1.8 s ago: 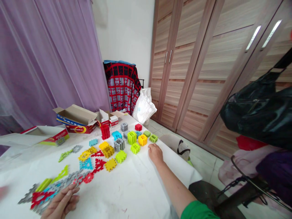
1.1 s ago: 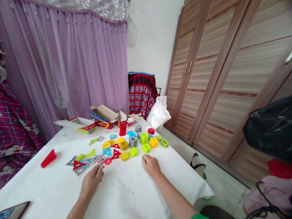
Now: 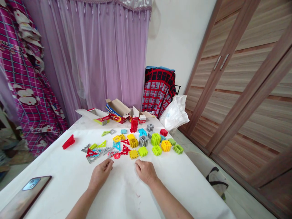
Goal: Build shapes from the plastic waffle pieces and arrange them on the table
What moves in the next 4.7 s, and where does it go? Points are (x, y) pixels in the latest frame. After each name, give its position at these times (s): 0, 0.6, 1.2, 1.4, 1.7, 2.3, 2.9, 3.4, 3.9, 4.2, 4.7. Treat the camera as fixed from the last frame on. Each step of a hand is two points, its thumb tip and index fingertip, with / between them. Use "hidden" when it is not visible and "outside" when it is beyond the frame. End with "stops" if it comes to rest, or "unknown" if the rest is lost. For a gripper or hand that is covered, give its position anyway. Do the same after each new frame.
yellow square frame waffle piece: (117, 139) (117, 139) (117, 139) (117, 139) (117, 139) (117, 139) (118, 137) (118, 147) (125, 152) (126, 150) (126, 153)
red triangle waffle piece: (91, 153) (91, 153) (91, 153) (91, 153) (93, 154) (101, 159) (102, 155) stops
left hand: (113, 162)/(112, 166) (115, 156)/(114, 163) (100, 154)/(100, 159) (94, 155)/(94, 155) (95, 159)/(95, 154) (100, 151)/(102, 153) (117, 140)/(116, 142) (118, 146)/(117, 151) (122, 150)/(121, 159) (122, 152)/(122, 155) (124, 156)/(122, 159)
right hand: (138, 165)/(136, 166) (131, 167)/(129, 168) (123, 162)/(120, 165) (124, 163)/(121, 166) (124, 164)/(121, 167) (124, 163)/(121, 167) (124, 163)/(120, 165) (126, 156)/(124, 153) (129, 154)/(128, 155) (131, 152)/(129, 152) (131, 152)/(128, 148)

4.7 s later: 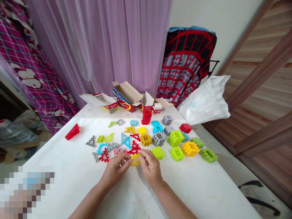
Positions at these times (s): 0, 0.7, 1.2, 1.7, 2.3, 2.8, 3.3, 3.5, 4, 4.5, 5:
yellow square frame waffle piece: (135, 159) (134, 153) (137, 157) (188, 157) (204, 155) (211, 159) (197, 155) (196, 154) (196, 153) (197, 155) (155, 165)
left hand: (133, 160)/(130, 162) (135, 159)/(131, 162) (135, 158)/(131, 164) (140, 167)/(140, 163) (140, 167)/(139, 164) (141, 169)/(139, 166) (141, 169)/(140, 166) (141, 170)/(140, 167) (141, 170)/(140, 168) (142, 170)/(140, 168) (150, 163)/(150, 165)
right hand: (142, 156)/(137, 152) (137, 161)/(137, 151) (142, 158)/(141, 151) (189, 159)/(186, 155) (207, 155)/(209, 153) (213, 161)/(209, 155) (201, 152)/(201, 156) (200, 151)/(200, 154) (199, 149)/(199, 152) (199, 151)/(200, 156) (163, 165)/(157, 164)

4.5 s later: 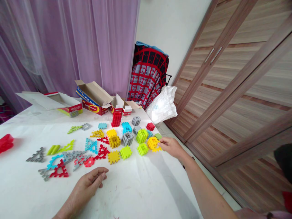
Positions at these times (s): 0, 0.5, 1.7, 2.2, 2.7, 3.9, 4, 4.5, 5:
yellow square frame waffle piece: (156, 147) (121, 163) (158, 139) (155, 140) stops
left hand: (108, 173)/(107, 172) (116, 163)/(118, 166) (115, 171)/(115, 170) (116, 172)/(115, 171) (116, 173)/(115, 172) (116, 173)/(115, 173) (116, 173)/(115, 173) (115, 172)/(115, 172) (96, 169)/(95, 165)
right hand: (158, 144)/(159, 147) (129, 162)/(124, 162) (160, 144)/(158, 135) (156, 146)/(152, 135) (157, 147)/(151, 133) (155, 147)/(151, 139) (155, 148)/(150, 139) (155, 138)/(150, 133) (101, 162)/(98, 166)

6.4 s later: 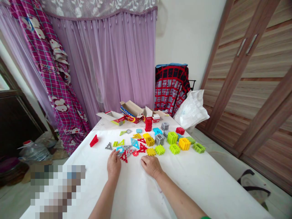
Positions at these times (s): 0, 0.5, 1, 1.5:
red triangle waffle piece: (124, 157) (124, 157) (123, 158) (127, 164)
right hand: (143, 160)/(142, 162) (143, 162)/(142, 165) (136, 165)/(135, 169) (137, 163)/(135, 167)

